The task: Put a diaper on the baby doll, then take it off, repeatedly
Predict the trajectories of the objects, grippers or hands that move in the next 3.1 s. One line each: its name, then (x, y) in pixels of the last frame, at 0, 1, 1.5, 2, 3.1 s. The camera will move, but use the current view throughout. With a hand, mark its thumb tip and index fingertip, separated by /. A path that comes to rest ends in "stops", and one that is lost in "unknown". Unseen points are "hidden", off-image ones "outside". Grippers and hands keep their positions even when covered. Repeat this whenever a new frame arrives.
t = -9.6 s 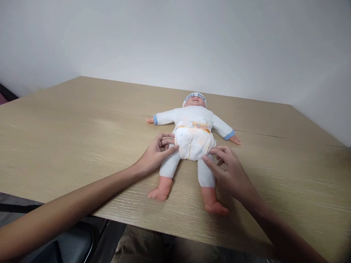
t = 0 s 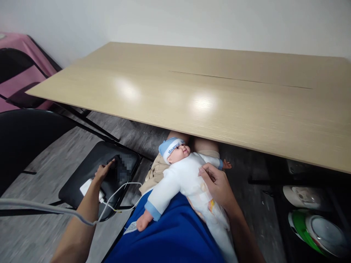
baby doll in white outfit: (189, 180) (189, 180) (189, 180) (189, 180) (198, 179)
white diaper with orange print: (210, 205) (210, 204) (212, 204) (216, 203) (249, 234)
left hand: (114, 160)/(110, 164) (122, 170)/(108, 168) unknown
right hand: (199, 168)/(201, 177) (200, 168)/(202, 178) (212, 167)/(212, 177) (217, 180)/(214, 176) (240, 200)/(245, 219)

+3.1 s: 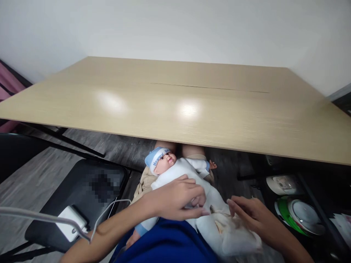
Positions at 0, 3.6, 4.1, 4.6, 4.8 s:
baby doll in white outfit: (184, 186) (174, 190) (171, 195) (201, 188) (204, 155)
white diaper with orange print: (233, 232) (201, 155) (201, 155) hidden hidden
left hand: (210, 213)/(201, 205) (224, 236)/(227, 222) (167, 231)/(176, 231) unknown
right hand: (225, 200)/(232, 217) (216, 164)/(215, 157) (178, 171)/(175, 167) (230, 168)/(219, 153) (232, 139)/(233, 134)

